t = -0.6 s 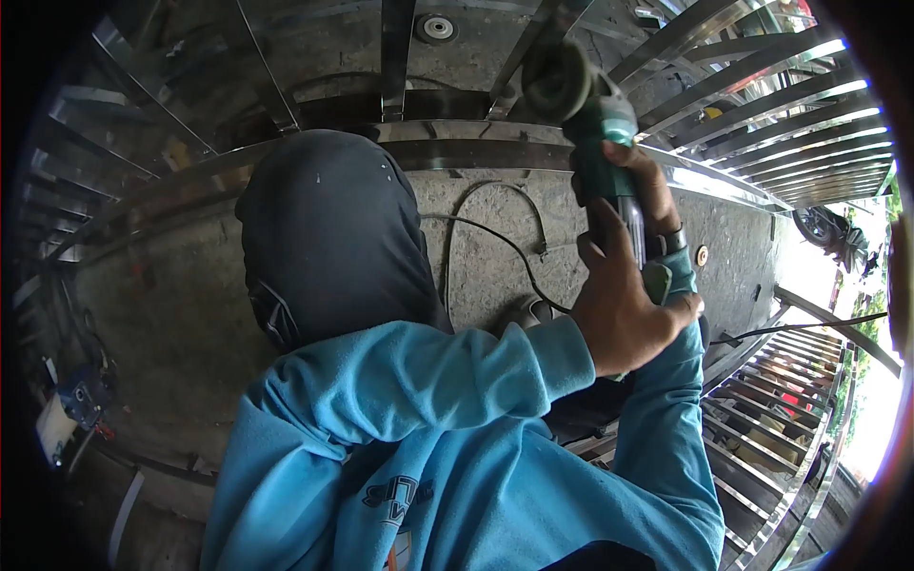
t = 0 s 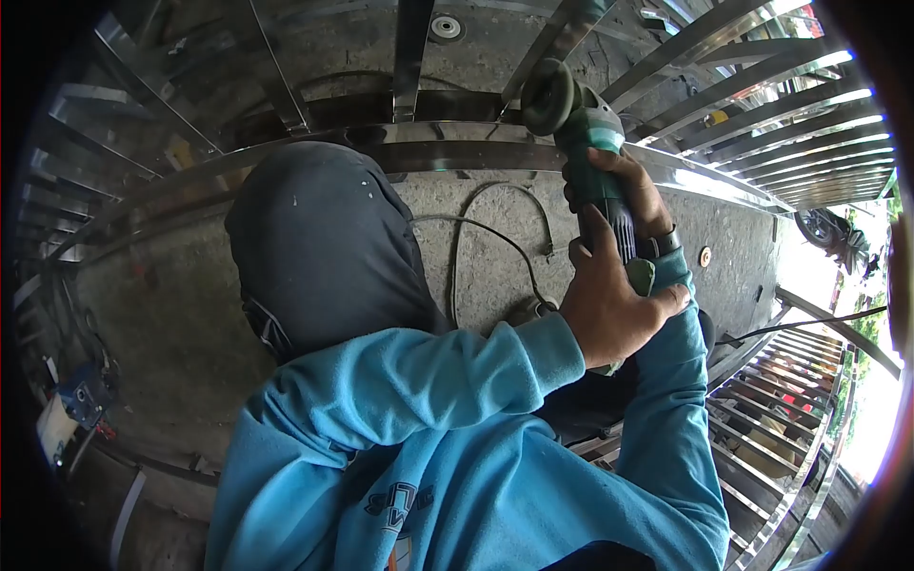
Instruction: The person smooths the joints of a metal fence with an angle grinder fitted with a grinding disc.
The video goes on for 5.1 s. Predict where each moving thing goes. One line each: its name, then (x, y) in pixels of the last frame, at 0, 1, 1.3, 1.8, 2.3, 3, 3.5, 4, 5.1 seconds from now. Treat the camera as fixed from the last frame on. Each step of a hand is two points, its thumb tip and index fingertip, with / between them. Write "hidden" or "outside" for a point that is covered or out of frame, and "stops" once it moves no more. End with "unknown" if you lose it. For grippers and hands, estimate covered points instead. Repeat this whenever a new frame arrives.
green angle grinder: (593, 160) (614, 159) (596, 171) (596, 173) (593, 171) (606, 177) (652, 199) (625, 156) (618, 210)
left hand: (679, 292)/(582, 219) (684, 323)/(604, 201) (674, 298)/(591, 225) (676, 294)/(596, 223) (669, 282)/(581, 216) (678, 288)/(601, 215) (723, 325)/(641, 249) (723, 262)/(655, 216) (713, 283)/(708, 276)
right hand: (591, 149)/(571, 155) (615, 138)/(584, 140) (587, 151)/(569, 153) (583, 154)/(574, 155) (582, 149)/(569, 157) (594, 158)/(586, 155) (634, 218)/(661, 151) (607, 184)/(623, 101) (611, 246)/(607, 164)

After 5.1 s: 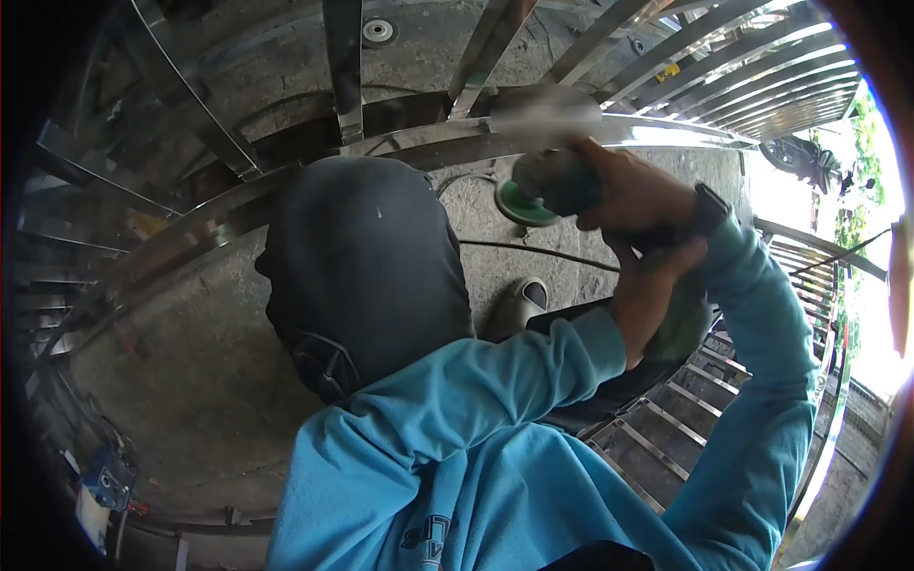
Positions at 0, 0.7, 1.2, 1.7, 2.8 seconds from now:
green angle grinder: (588, 188) (591, 156) (549, 135) (551, 132) (558, 139)
left hand: (696, 247)/(689, 237) (688, 219)/(631, 192) (628, 178)/(548, 168) (675, 156)/(607, 149) (626, 180)/(568, 163)
right hand: (588, 225)/(569, 143) (589, 161)/(574, 145) (616, 130)/(546, 117) (610, 127)/(534, 111) (554, 124)/(542, 130)

